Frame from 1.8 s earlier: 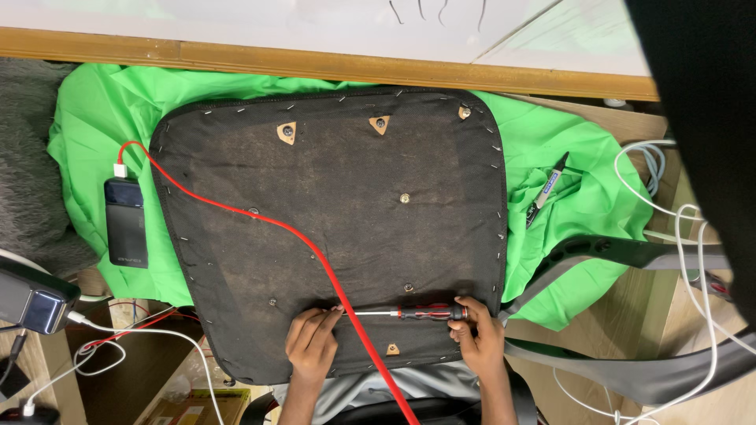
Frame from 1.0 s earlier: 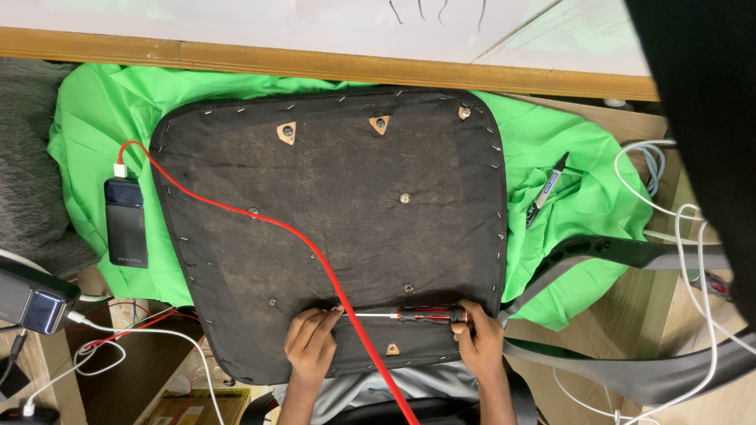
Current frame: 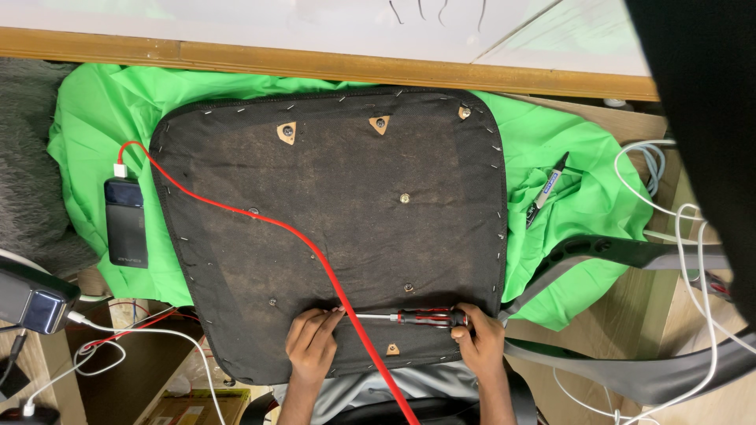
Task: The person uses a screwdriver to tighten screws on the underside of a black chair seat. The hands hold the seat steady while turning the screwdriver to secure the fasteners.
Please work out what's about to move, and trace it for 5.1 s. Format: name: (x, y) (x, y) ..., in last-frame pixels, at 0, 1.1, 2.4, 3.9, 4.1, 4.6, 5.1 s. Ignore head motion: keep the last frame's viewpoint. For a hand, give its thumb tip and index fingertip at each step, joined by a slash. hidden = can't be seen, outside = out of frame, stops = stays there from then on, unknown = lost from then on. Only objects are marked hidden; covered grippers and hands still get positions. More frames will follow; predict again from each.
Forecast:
right hand: (450, 324)/(457, 307) (451, 325)/(457, 297) (455, 318)/(458, 303) (457, 314)/(460, 300) (461, 312)/(460, 300) (456, 317)/(453, 299) (455, 317)/(458, 302)

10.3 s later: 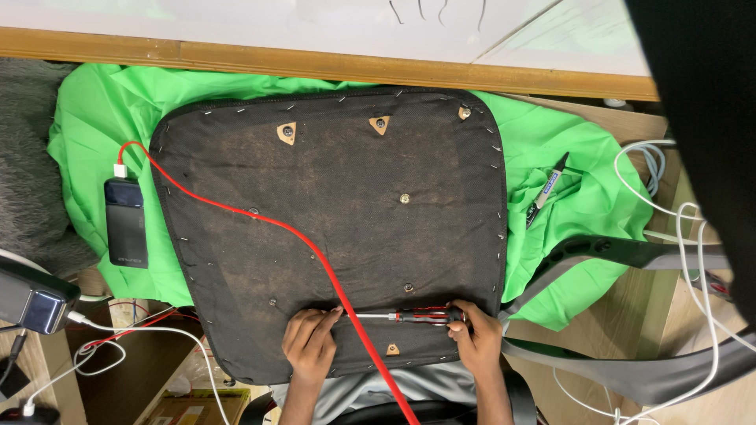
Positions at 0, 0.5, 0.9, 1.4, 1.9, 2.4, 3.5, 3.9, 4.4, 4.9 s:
red and black screwdriver: (405, 316) (405, 312) (405, 313) (402, 331) (449, 311) (443, 321) (406, 296) (406, 288) (403, 283) (435, 280)
left hand: (327, 315)/(335, 308) (328, 316)/(337, 308) (329, 316)/(338, 308) (332, 316)/(340, 305) (339, 316)/(336, 313) (388, 327)/(387, 317) (372, 316)/(334, 277) (387, 312)/(368, 276) (389, 310)/(398, 279) (417, 308)/(415, 283)
right hand: (448, 316)/(451, 302) (454, 317)/(456, 299) (442, 322)/(452, 299) (423, 350)/(427, 326) (456, 331)/(453, 311) (422, 339)/(416, 326) (415, 300)/(418, 287) (417, 298)/(419, 286) (413, 292)/(417, 281) (426, 285)/(432, 277)

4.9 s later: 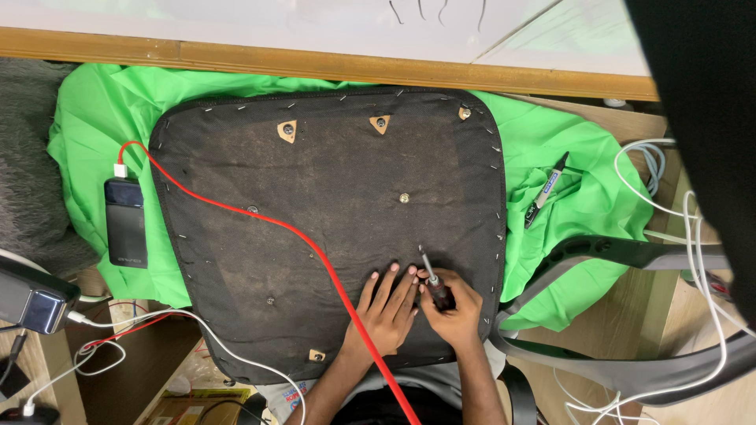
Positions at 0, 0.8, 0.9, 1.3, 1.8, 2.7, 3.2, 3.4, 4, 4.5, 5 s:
red and black screwdriver: (433, 280) (436, 273) (435, 272) (402, 277) (399, 277) (386, 284) (314, 243) (292, 262) (283, 279) stops
left hand: (415, 308)/(414, 282) (403, 303)/(403, 279) (397, 300)/(395, 276) (310, 313)/(276, 284) (322, 330)/(286, 296) (344, 297)/(324, 267) (332, 303)/(327, 284) (317, 303)/(319, 292) (315, 292)/(305, 275) (318, 292)/(303, 268) (290, 268)/(295, 251)
right hand: (424, 285)/(430, 276) (424, 278)/(431, 273) (418, 279)/(428, 269) (414, 286)/(418, 271) (405, 296)/(415, 281) (401, 307)/(408, 295) (320, 263)/(325, 256) (320, 262)/(314, 252) (303, 269)/(302, 261) (310, 272)/(306, 267) (310, 277)/(300, 259)

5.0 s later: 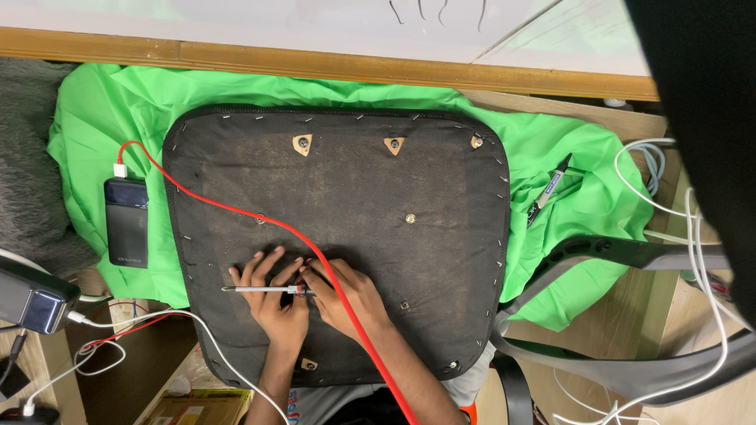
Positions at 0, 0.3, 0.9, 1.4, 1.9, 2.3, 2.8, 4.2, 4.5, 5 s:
red and black screwdriver: (291, 289) (296, 290) (382, 280) (398, 299) (407, 298) (375, 301) (366, 308) (349, 307) (348, 309) (356, 319)
left hand: (296, 277)/(301, 261) (304, 282)/(310, 261) (313, 281)/(314, 272) (319, 284)/(319, 278) (322, 287)/(321, 279) (317, 287)/(322, 280) (315, 292)/(314, 290) (311, 294)/(269, 272) (311, 307)/(275, 286) (325, 320)/(294, 302)
right hand: (316, 287)/(307, 269) (320, 295)/(311, 272) (368, 298)/(398, 267) (397, 302)/(406, 285) (407, 305)/(422, 292) (384, 312)/(387, 296) (375, 313)/(378, 305) (371, 321)/(367, 303) (367, 320)/(364, 303) (373, 327)/(375, 315)

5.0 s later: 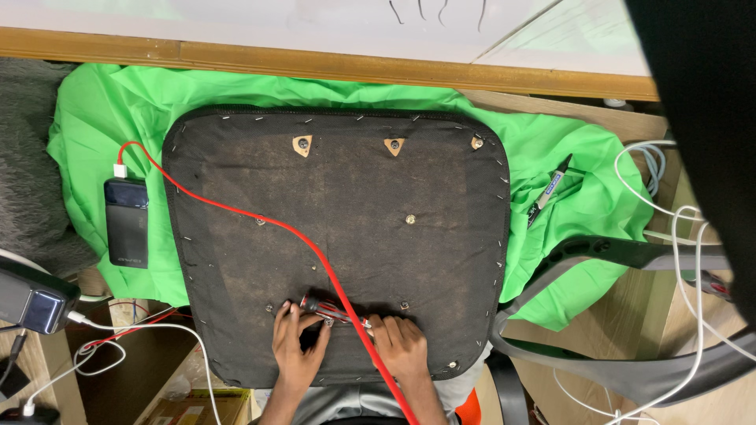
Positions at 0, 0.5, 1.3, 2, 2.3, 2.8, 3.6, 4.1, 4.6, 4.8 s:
red and black screwdriver: (357, 321) (356, 320) (374, 324) (374, 319) (374, 319) (374, 320) (375, 316) (375, 320) (375, 316) (374, 313)
left hand: (325, 322)/(295, 303) (326, 326)/(320, 325) (330, 302)/(316, 306) (330, 299)/(291, 273) (327, 299)/(289, 274) (327, 297)/(300, 275) (322, 300)/(310, 279) stops
right hand: (374, 328)/(376, 317) (375, 325)/(374, 314) (390, 325)/(394, 322) (388, 322)/(395, 320) (386, 322)/(394, 319) (391, 322)/(395, 319) (390, 318)/(394, 318) stops

